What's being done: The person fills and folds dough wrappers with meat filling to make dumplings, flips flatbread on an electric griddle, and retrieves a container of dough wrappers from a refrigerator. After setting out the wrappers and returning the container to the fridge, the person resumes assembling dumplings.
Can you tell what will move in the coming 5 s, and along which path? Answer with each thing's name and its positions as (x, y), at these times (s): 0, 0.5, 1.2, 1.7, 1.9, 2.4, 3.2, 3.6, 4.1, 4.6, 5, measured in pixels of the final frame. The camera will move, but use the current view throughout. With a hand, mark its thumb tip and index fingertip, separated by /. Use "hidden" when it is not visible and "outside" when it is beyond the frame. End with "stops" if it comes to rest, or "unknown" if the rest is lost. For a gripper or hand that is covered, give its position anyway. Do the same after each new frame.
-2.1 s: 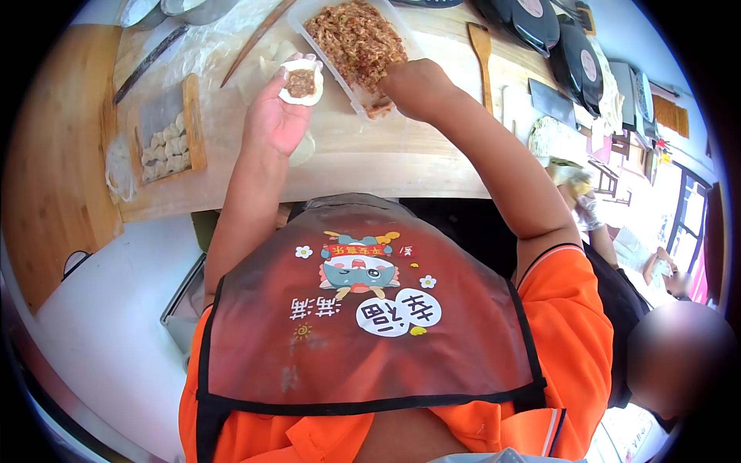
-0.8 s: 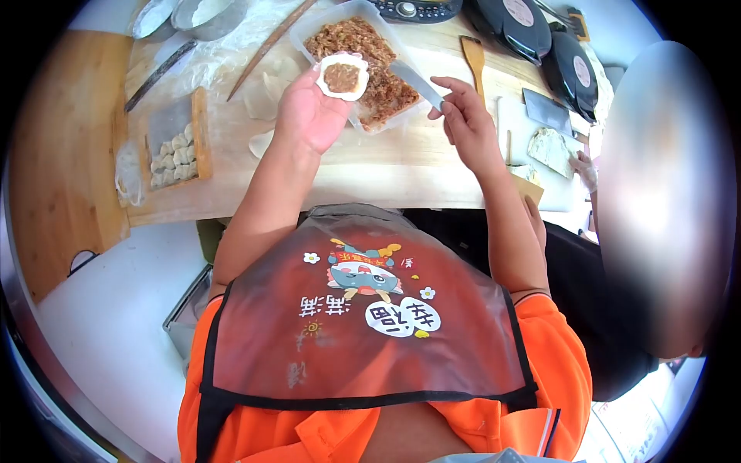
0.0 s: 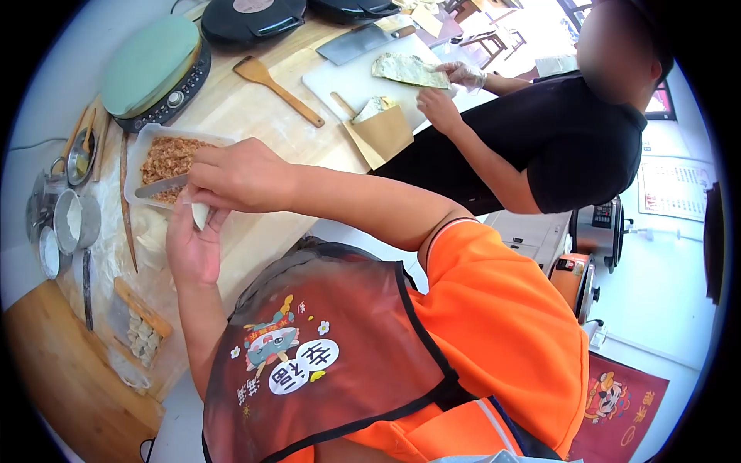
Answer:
metal filling spatula: (166, 184) (130, 173) (64, 206) (91, 166) (78, 200) (79, 186) (133, 251) (152, 244) (199, 220) (191, 267) (178, 263)
dumpling wrapper with meat filling: (201, 213) (177, 218) (116, 254) (141, 235) (137, 223) (157, 255) (113, 342) (121, 337) stops
dumpling wrapper with meat filling: hidden hidden hidden hidden hidden hidden hidden hidden (177, 277) (193, 279) (182, 276)
left hand: (184, 197)/(194, 177) (164, 207)/(176, 179) (92, 282)/(96, 193) (108, 234)/(140, 214) (99, 223)/(129, 187) (114, 244)/(150, 219) (110, 341)/(108, 339) (125, 338)/(121, 335) (189, 284)/(183, 285) (197, 280)/(196, 280) (178, 281)/(177, 274)
right hand: (203, 199)/(203, 187) (175, 202)/(170, 190) (107, 244)/(112, 232) (132, 222)/(131, 198) (107, 215)/(109, 202) (123, 239)/(117, 230) (151, 261)/(161, 263) (182, 255)/(175, 253) (223, 228)/(216, 227) (205, 285)/(204, 267) (189, 283)/(196, 265)

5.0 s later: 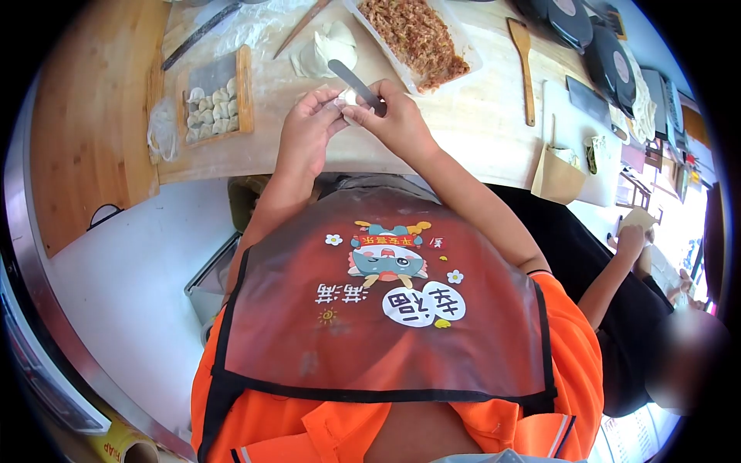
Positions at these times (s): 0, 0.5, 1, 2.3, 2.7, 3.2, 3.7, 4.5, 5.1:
metal filling spatula: (358, 87) (366, 69) (379, 47) (452, 72) (449, 33) (440, 39) (428, 81) (472, 56) (466, 36)
dumpling wrapper with meat filling: (346, 100) (345, 95) (357, 88) (359, 44) (434, 34) (420, 34) (360, 75) (415, 32) (455, 69)
left hand: (339, 99)/(341, 94) (324, 89)/(334, 84) (337, 78)/(346, 76) (337, 32)/(355, 22) (407, 20)/(430, 11) (402, 16)/(418, 12) (340, 61)/(361, 52) (391, 17)/(412, 13) (445, 43)/(465, 45)
right hand: (351, 112)/(368, 106) (357, 96)/(364, 97) (372, 71)/(373, 69) (470, 68)/(463, 71) (473, 67)/(462, 45) (481, 71)/(458, 48) (445, 71)/(441, 74) (497, 82)/(486, 59) (482, 81)/(486, 73)

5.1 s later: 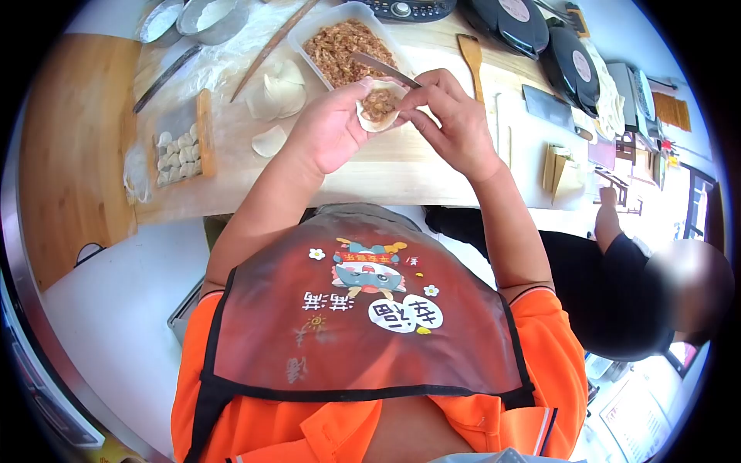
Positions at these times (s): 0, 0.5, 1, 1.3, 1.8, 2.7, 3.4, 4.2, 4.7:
metal filling spatula: (388, 71) outside (205, 25) (228, 52) (194, 38) (251, 23) (282, 100) (273, 122) (274, 125)
dumpling wrapper with meat filling: (380, 105) (325, 100) (244, 133) (249, 138) (255, 124) (236, 94) (193, 108) stops
left hand: (368, 81)/(391, 79) (325, 89)/(354, 64) (214, 133)/(252, 60) (210, 127)/(238, 122) (188, 97)/(282, 91) (192, 85)/(240, 75) (194, 114)/(192, 105) (154, 144)/(159, 137) (154, 148)/(159, 136)
right hand: (408, 113)/(409, 105) (331, 78)/(338, 66) (234, 111)/(243, 100) (252, 125)/(258, 113) (252, 78)/(241, 63) (293, 50)/(262, 66) (294, 121)/(292, 131) (281, 141)/(287, 149) (282, 148)/(286, 151)

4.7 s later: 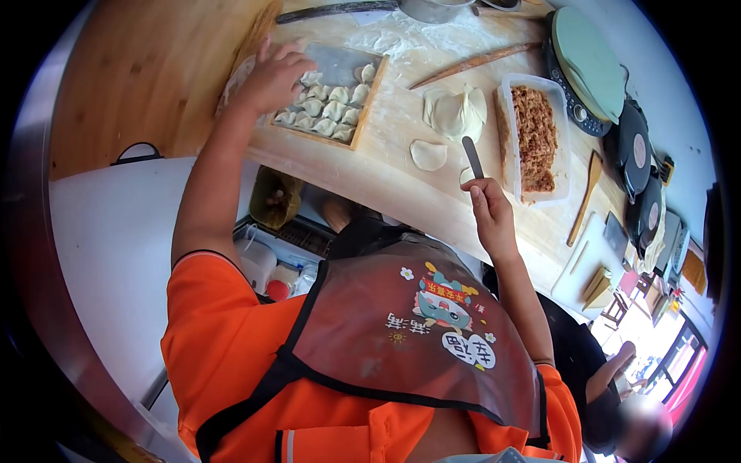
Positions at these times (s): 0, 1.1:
metal filling spatula: (474, 161) (515, 204)
left hand: (297, 79)/(311, 69) (473, 194)/(478, 190)
right hand: (474, 189)/(469, 190) (509, 224)/(505, 223)

